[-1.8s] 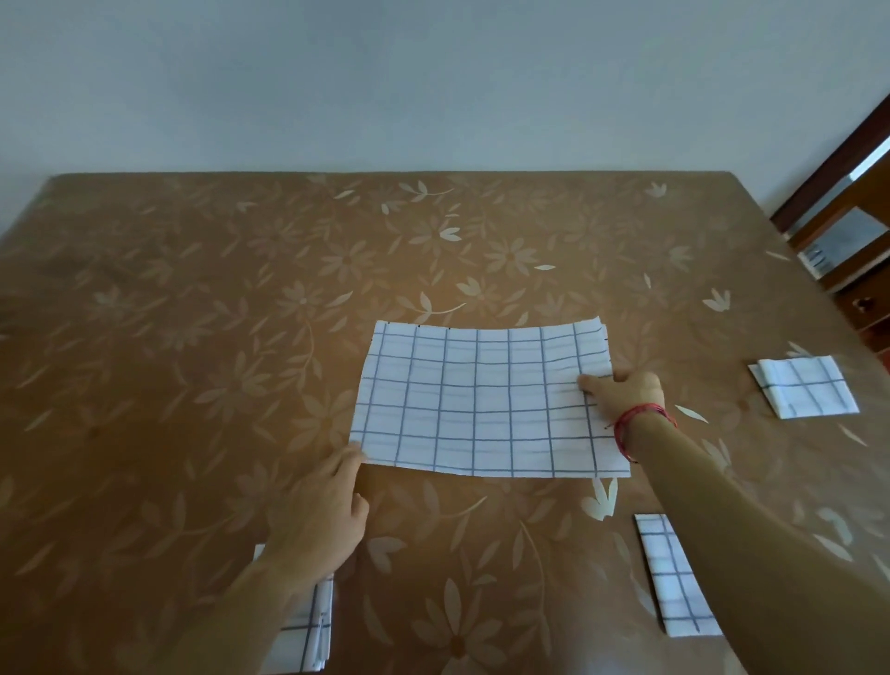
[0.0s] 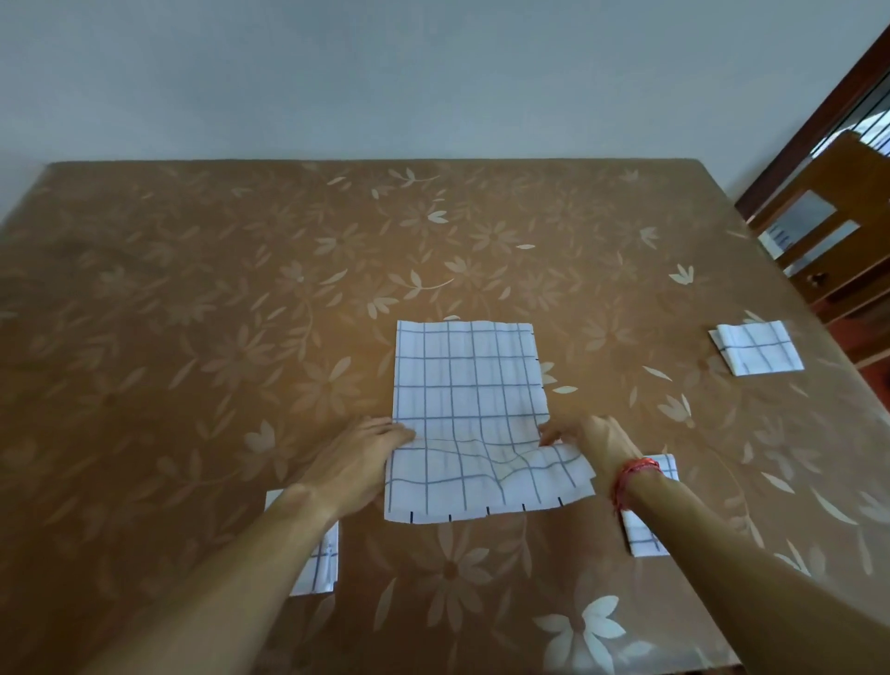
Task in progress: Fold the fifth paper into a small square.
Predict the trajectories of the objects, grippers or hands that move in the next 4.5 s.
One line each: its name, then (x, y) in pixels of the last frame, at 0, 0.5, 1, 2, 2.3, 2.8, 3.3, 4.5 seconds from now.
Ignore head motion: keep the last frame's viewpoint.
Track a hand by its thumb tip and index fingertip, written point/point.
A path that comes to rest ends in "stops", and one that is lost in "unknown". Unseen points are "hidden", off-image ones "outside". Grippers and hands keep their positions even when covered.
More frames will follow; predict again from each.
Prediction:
white checkered paper: (476, 420) (474, 369) stops
left hand: (397, 459)/(418, 429) (403, 388)/(394, 405) (405, 399)/(403, 363) (455, 452)/(452, 421) (417, 452)/(404, 423) (415, 455)/(409, 418) (412, 455)/(410, 408) (410, 453)/(412, 409)

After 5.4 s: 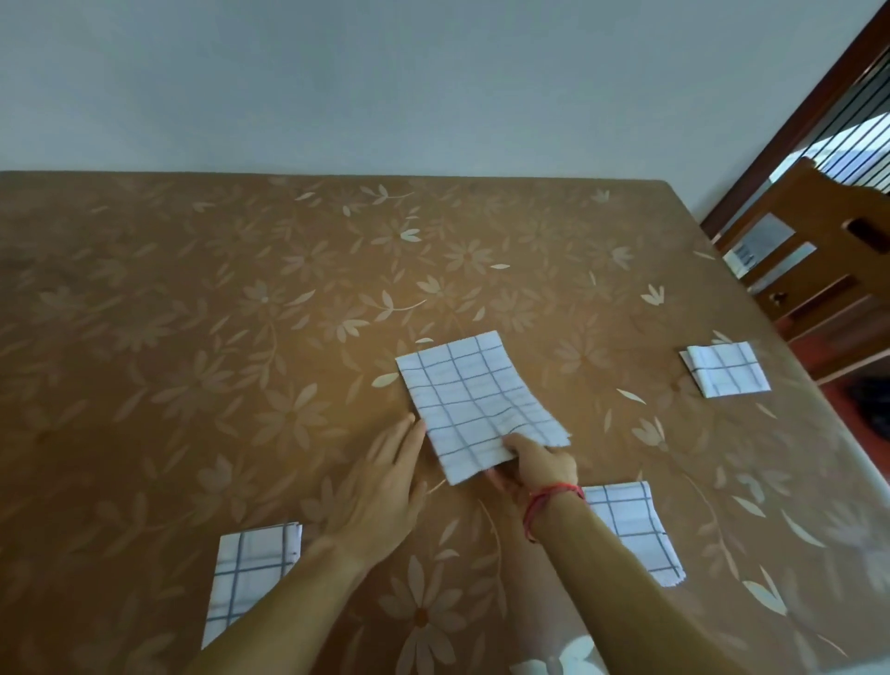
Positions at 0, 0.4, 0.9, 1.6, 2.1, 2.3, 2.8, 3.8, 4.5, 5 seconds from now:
white checkered paper: (476, 406) (449, 425) (442, 440) (441, 413) (439, 408) (438, 407) (435, 401) (435, 401) (432, 409) (446, 412)
left hand: (424, 476)/(420, 416) (386, 485)/(405, 450) (393, 497)/(398, 481) (381, 442)/(378, 429) (377, 440)/(377, 394) (380, 431)/(379, 397) (383, 425)/(381, 390) (384, 429)/(383, 388) (386, 429)/(384, 385) (377, 409)/(389, 379)
right hand: (503, 444)/(508, 439) (459, 513)/(459, 480) (497, 513)/(501, 481) (494, 420)/(500, 422) (489, 415)/(495, 419) (491, 415)/(498, 414) (391, 421)/(394, 381) (460, 428)/(468, 369) (456, 389)/(461, 389) (494, 404)/(491, 410)

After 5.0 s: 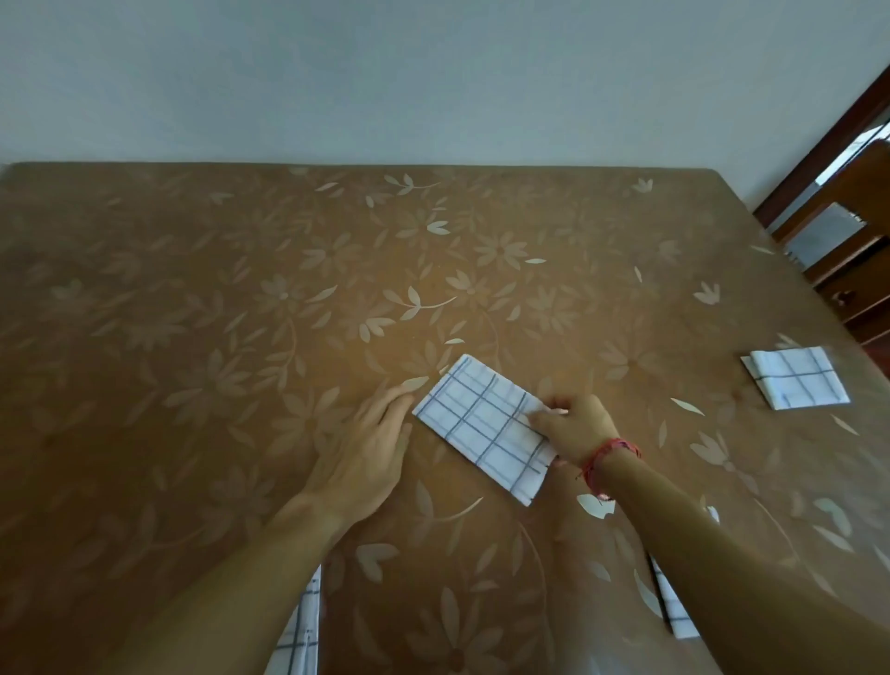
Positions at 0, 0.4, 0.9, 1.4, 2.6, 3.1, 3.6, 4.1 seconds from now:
white checkered paper: (488, 426) (497, 464) (489, 507) (480, 509) (484, 453) (498, 433) stops
left hand: (406, 419)/(419, 384) (455, 515)/(466, 468) (440, 523)/(443, 497) (430, 513)/(431, 502) (419, 463)/(436, 426) (428, 457)/(437, 415) stops
right hand: (536, 414)/(531, 421) (513, 484)/(512, 480) (549, 526)/(531, 490) (510, 509)/(508, 505) (517, 451)/(523, 430) (440, 460)/(445, 413) (440, 449)/(451, 404) (489, 455)/(508, 405)

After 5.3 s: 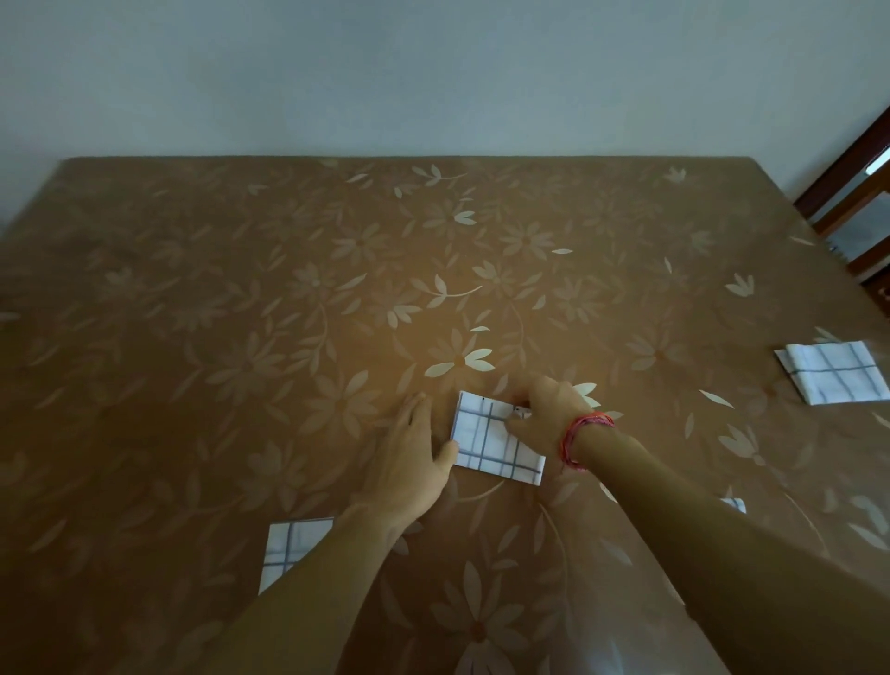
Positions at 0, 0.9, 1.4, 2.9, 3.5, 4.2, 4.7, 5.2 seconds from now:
white checkered paper: (496, 437) hidden hidden hidden hidden hidden hidden outside
left hand: (454, 431)/(435, 390) (321, 598)/(324, 583) outside unknown
right hand: (512, 415)/(503, 412) (446, 576)/(422, 575) outside unknown

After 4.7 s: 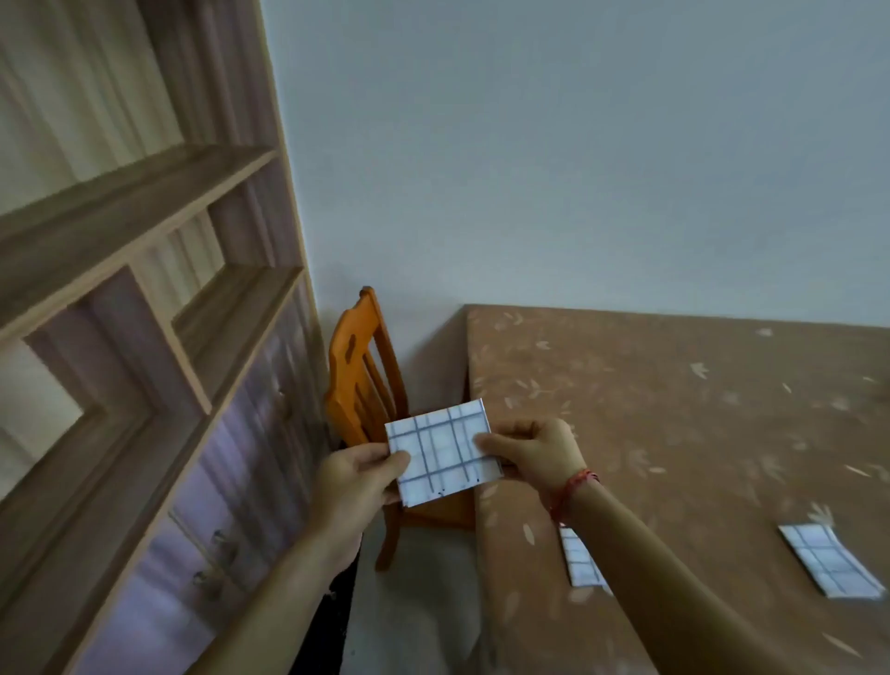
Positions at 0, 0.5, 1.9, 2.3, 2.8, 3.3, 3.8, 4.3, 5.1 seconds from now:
white checkered paper: (444, 451) (554, 375) (534, 348) stops
left hand: (406, 457)/(409, 448) (520, 375)/(519, 374) (515, 351)/(514, 350) (511, 343)/(510, 345) (523, 355)/(531, 339) (519, 354)/(525, 343) (518, 354)/(522, 344) (509, 333)/(522, 331) (510, 339)/(512, 343)
right hand: (474, 441)/(476, 437) (576, 382)/(577, 384) (554, 352)/(551, 354) (551, 351)/(547, 354) (550, 351)/(549, 344) (526, 353)/(531, 339) (541, 360)/(552, 347) (543, 345)/(544, 347) (562, 323)/(554, 342)

